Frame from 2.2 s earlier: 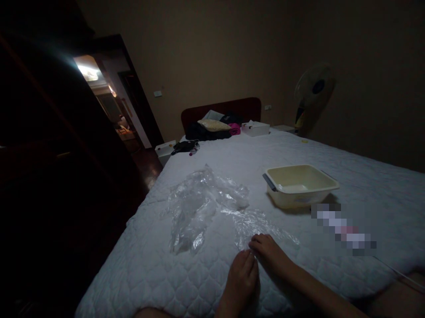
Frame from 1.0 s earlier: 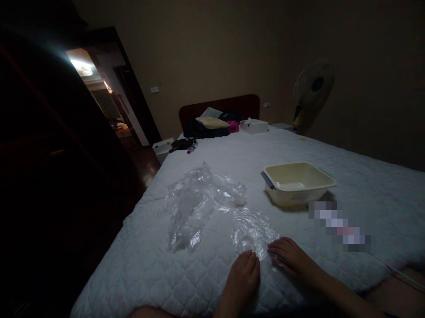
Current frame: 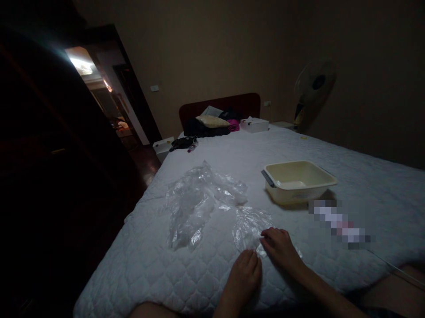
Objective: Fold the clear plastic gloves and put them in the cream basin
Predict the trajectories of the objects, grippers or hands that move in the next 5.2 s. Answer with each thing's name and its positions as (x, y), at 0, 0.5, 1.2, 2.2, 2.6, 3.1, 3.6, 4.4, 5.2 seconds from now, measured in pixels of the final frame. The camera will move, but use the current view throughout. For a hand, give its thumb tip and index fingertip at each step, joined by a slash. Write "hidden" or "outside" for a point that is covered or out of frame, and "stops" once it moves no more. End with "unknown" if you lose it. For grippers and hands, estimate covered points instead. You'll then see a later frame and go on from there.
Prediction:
left hand: (258, 267)/(261, 260) (257, 268)/(261, 261) (254, 266)/(260, 259) (256, 266)/(260, 259) (256, 266)/(261, 259) (256, 266)/(261, 259) (238, 257)/(245, 247) (238, 260)/(244, 256) (231, 221)/(233, 221)
right hand: (264, 239)/(261, 237) (258, 245)/(252, 245) (281, 238)/(273, 234) (296, 245)/(278, 238) (278, 239)/(276, 233) (273, 245)/(268, 243) (279, 245)/(271, 241) (278, 240)/(273, 237) (262, 211)/(261, 212)

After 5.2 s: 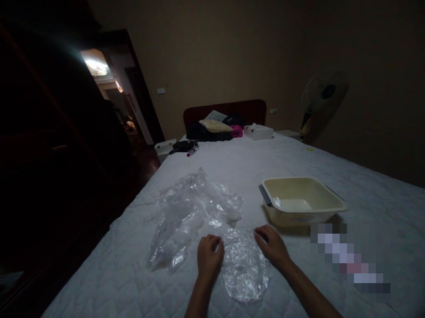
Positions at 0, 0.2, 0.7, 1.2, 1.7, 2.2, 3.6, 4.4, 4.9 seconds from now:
clear plastic glove: (243, 261) (245, 266) (244, 268) (245, 270) (244, 269) (243, 272) (241, 272) (238, 270) (238, 267)
left hand: (220, 242)/(222, 242) (221, 244)/(222, 242) (219, 246)/(221, 246) (219, 250)/(222, 246) (216, 251)/(222, 252) (216, 255)/(222, 255) (211, 262)/(218, 256) (217, 259)/(213, 246) unknown
right hand: (256, 234)/(255, 234) (257, 235)/(256, 235) (257, 238)/(255, 233) (260, 239)/(257, 238) (263, 243)/(259, 244) (264, 250)/(257, 248) (262, 245)/(259, 243) (254, 250)/(256, 242) (255, 249)/(255, 242)

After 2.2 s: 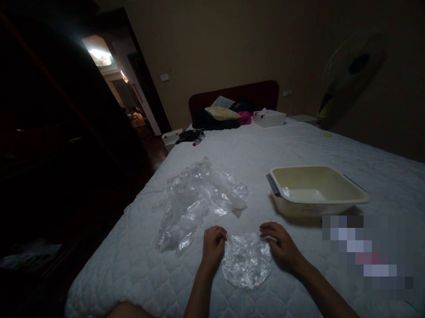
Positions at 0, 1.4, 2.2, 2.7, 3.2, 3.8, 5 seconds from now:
clear plastic glove: (246, 258) (244, 258) (242, 256) (242, 252) (241, 253) stops
left hand: (220, 241)/(226, 241) (215, 247)/(222, 242) (221, 244)/(217, 232) unknown
right hand: (270, 239)/(262, 236) (267, 234)/(264, 231) (259, 238)/(261, 231) (259, 237)/(260, 230) (258, 236)/(258, 227) (255, 240)/(260, 234) (250, 240)/(258, 244)

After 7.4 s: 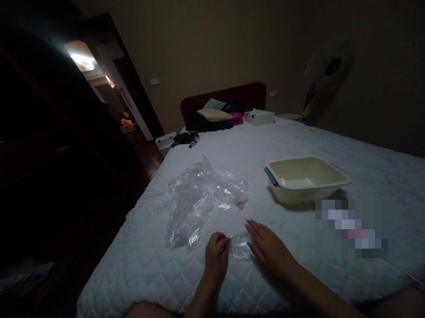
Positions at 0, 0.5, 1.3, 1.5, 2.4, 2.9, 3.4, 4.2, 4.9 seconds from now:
clear plastic glove: (243, 246) (245, 245) (242, 246) (245, 246) (250, 241) (246, 243) (246, 243) (249, 241) (250, 236)
left hand: (226, 244)/(232, 241) (226, 244)/(231, 243) (246, 270)/(244, 246) (244, 271)/(244, 247) unknown
right hand: (251, 242)/(245, 227) (248, 273)/(240, 244) (249, 272)/(240, 245) (253, 264)/(246, 239) (247, 253)/(241, 233) unknown

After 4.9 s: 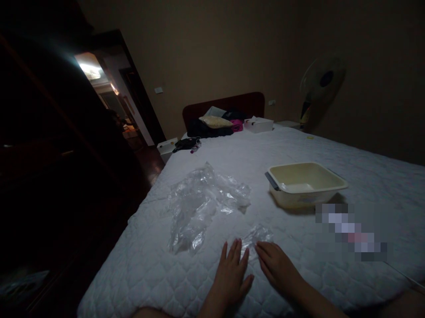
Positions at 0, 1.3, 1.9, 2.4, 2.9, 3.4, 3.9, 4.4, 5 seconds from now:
clear plastic glove: (253, 239) (255, 253) (253, 252) (253, 245) (252, 243) (253, 243) (253, 243) (255, 241) (256, 241)
left hand: (251, 276)/(251, 250) (246, 257)/(251, 251) (246, 258)/(251, 250) (246, 253)/(249, 252) (247, 250)/(250, 256) (245, 244)/(249, 253) (244, 245)/(248, 250) (253, 252)/(256, 243) (254, 252)/(256, 242)
right hand: (263, 260)/(252, 248) (264, 256)/(253, 250) (269, 256)/(256, 248) (264, 251)/(257, 248) (261, 248)/(261, 253) (262, 246)/(262, 243) (261, 244)/(263, 242) (261, 243)/(261, 240) (265, 247)/(261, 240)

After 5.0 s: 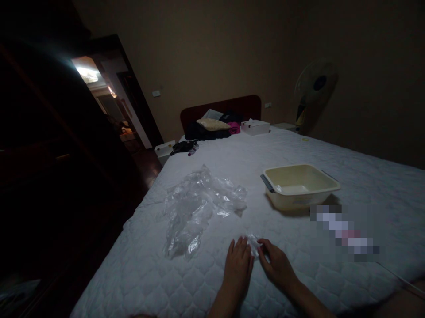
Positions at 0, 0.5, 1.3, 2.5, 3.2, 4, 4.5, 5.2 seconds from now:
clear plastic glove: (252, 245) (254, 245) (253, 245) (251, 251) (295, 187) (280, 190) (277, 190) hidden
left hand: (251, 255)/(252, 245) (252, 255)/(252, 242) (252, 256)/(250, 241) (249, 249)/(246, 249) (230, 250)/(229, 238) stops
right hand: (261, 251)/(257, 243) (262, 255)/(259, 246) (268, 260)/(257, 249) (259, 246)/(256, 239) (302, 184)/(300, 185) (279, 185)/(280, 184) (271, 184)/(271, 185) (239, 207)/(235, 198)

